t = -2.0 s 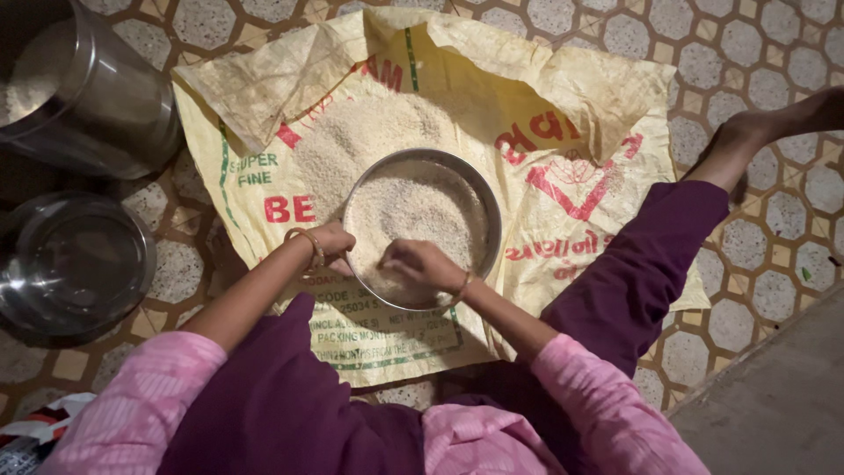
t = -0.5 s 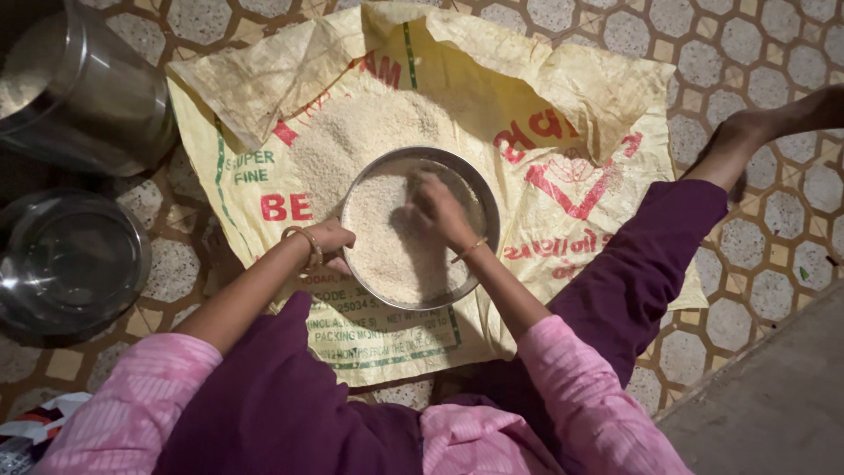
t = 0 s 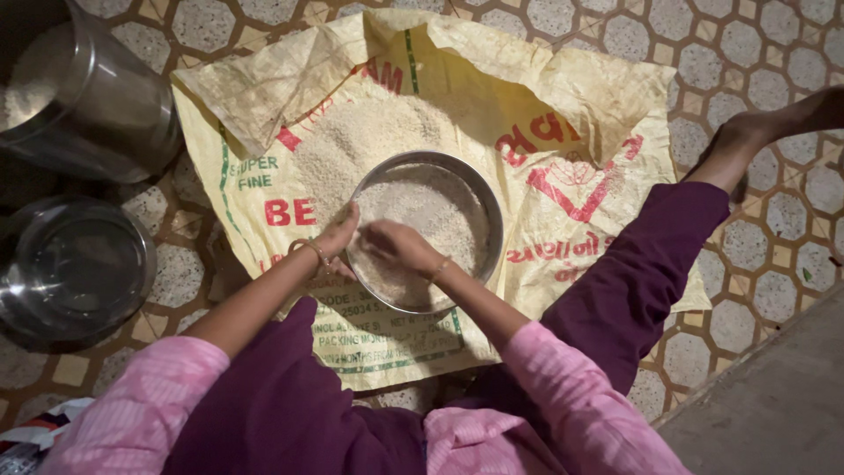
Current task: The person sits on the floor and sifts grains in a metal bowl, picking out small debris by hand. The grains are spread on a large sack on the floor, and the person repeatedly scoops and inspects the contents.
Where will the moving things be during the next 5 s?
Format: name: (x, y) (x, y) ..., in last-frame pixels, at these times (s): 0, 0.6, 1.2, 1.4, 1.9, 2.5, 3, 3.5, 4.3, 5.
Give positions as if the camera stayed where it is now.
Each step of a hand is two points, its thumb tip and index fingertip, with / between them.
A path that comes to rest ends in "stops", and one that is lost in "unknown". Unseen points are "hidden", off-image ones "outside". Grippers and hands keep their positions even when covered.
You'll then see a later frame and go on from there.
left hand: (354, 202)/(349, 208) (356, 234)/(356, 231) (356, 236)/(355, 244) (354, 235)/(353, 239) (359, 236)/(353, 234) (357, 240)/(354, 246) (357, 239)/(358, 242) (357, 240)/(362, 223) (365, 235)/(359, 239) (359, 242)/(358, 250)
right hand: (365, 248)/(363, 239) (433, 219)/(426, 208) (532, 202)/(533, 193) (601, 187)/(606, 180) (462, 227)/(463, 208) (422, 243)/(450, 208) (418, 247)/(452, 210) (417, 229)/(442, 195) (368, 233)/(363, 196) (443, 223)/(433, 210)

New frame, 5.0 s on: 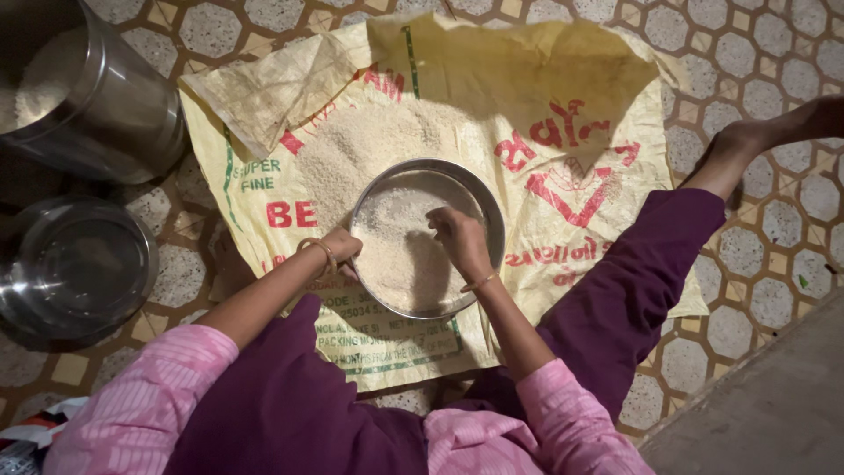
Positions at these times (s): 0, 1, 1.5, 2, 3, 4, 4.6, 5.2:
round metal sieve with grains: (427, 239) (435, 229) (436, 225) stops
left hand: (357, 249)/(356, 257) (362, 244)/(364, 249) (369, 242)/(359, 240) (369, 245)/(367, 250) stops
right hand: (440, 230)/(431, 218) (380, 284)/(373, 273) (388, 264)/(378, 252) (443, 230)/(437, 221) (454, 260)/(441, 252) (420, 303)/(416, 292) (465, 208)/(453, 182) (433, 284)/(421, 270)

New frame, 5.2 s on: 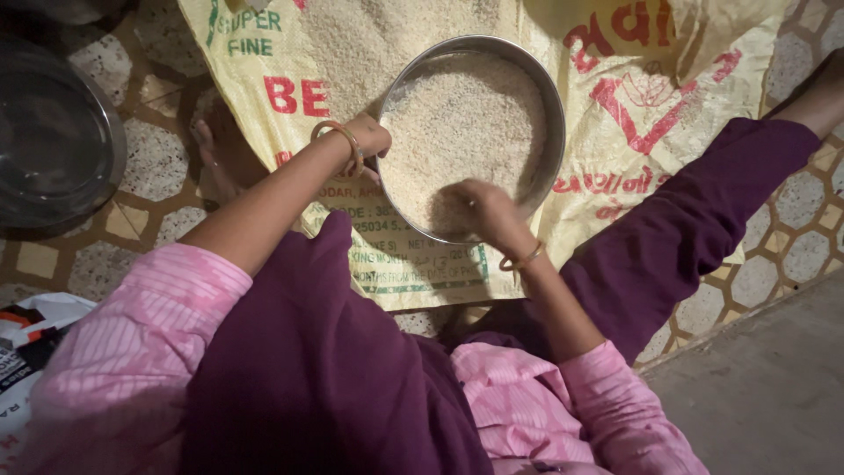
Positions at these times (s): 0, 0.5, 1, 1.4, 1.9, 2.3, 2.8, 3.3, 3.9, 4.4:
right hand: (454, 206)/(442, 189) (394, 194)/(393, 183) (486, 139)/(482, 108) (389, 171)/(389, 153) (497, 109)/(503, 83) (500, 133)/(501, 106) (422, 194)/(412, 180) (445, 178)/(435, 174) (473, 181)/(449, 177) (472, 199)/(452, 192)

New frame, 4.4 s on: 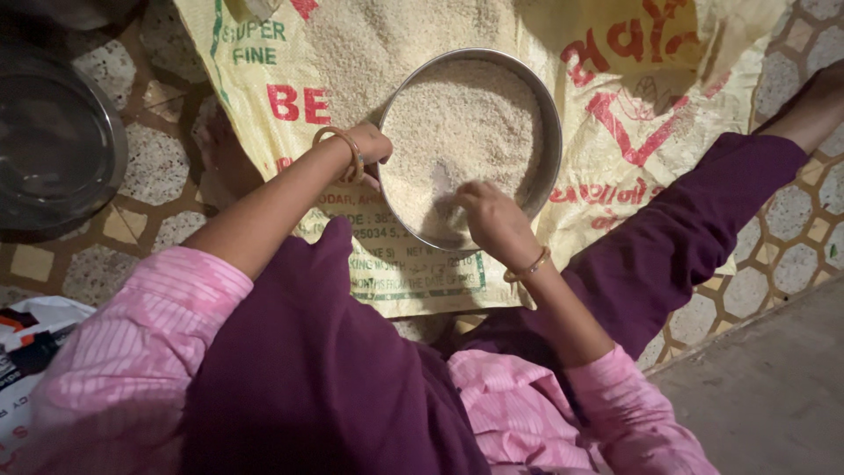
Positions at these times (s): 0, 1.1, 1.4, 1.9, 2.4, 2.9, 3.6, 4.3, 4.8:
left hand: (384, 154)/(384, 162) (380, 157)/(380, 163) (378, 156)/(377, 163) (378, 159)/(373, 165) (378, 159)/(368, 163) (402, 130)/(372, 172) (397, 118)/(375, 138) (378, 92)/(362, 111) (375, 91)/(363, 112)
right hand: (474, 206)/(454, 199) (508, 187)/(500, 166) (446, 250)/(441, 240) (421, 173)/(416, 137) (491, 143)/(487, 117) (390, 166)/(389, 129) (475, 173)/(464, 160) (424, 202)/(418, 176) (433, 210)/(427, 173)

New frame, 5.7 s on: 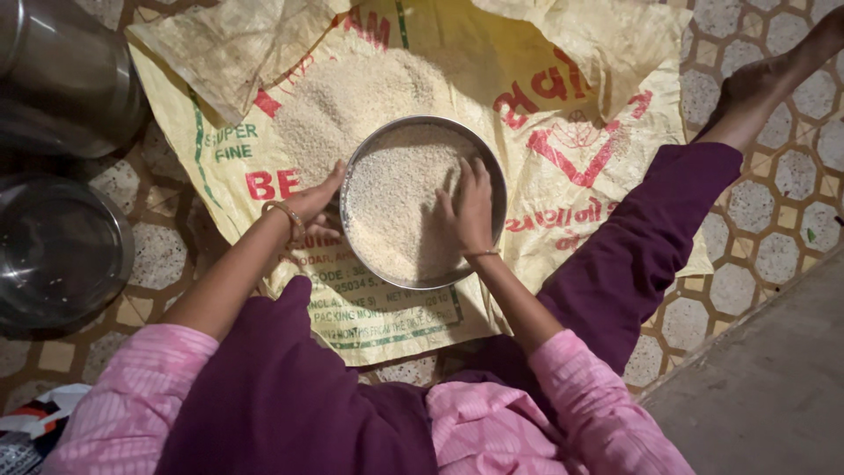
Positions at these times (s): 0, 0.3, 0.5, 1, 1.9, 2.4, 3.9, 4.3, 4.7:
round metal sieve with grains: (423, 203) (418, 207) (419, 206) (417, 207) (412, 208) (415, 204) (443, 201) (404, 195) (423, 209)
left hand: (338, 165)/(336, 180) (356, 184)/(346, 190) (353, 184)/(351, 199) (357, 195)/(352, 207) (348, 204)/(353, 209) (349, 203)/(352, 207) (373, 180)/(370, 163) (331, 164)/(341, 162) (358, 181)/(358, 165)
right hand: (438, 191)/(463, 158) (386, 174)/(397, 135) (360, 233)/(348, 211) (448, 190)/(441, 172) (476, 215)/(486, 198) (478, 209)/(489, 185) (545, 204)/(499, 202) (530, 203)/(481, 199) (500, 207)/(488, 210)

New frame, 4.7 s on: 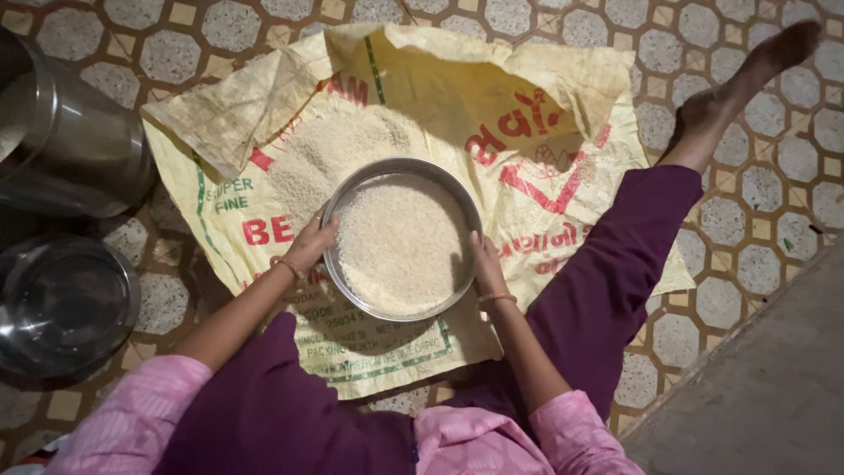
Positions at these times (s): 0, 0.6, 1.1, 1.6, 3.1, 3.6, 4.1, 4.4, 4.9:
left hand: (337, 217)/(339, 202) (342, 235)/(334, 228) (336, 236)/(330, 230) (337, 239)/(333, 232) (336, 238)/(333, 232) (336, 237)/(332, 230) (335, 234)/(332, 226) (337, 232)/(333, 227) (342, 224)/(341, 231)
right hand: (476, 234)/(466, 238) (466, 243)/(466, 232) (472, 231)/(473, 224) (419, 226)/(420, 221) (421, 226)/(418, 221) (442, 226)/(437, 228) (436, 231)/(433, 232) (443, 228)/(456, 228) (531, 182)/(531, 179)

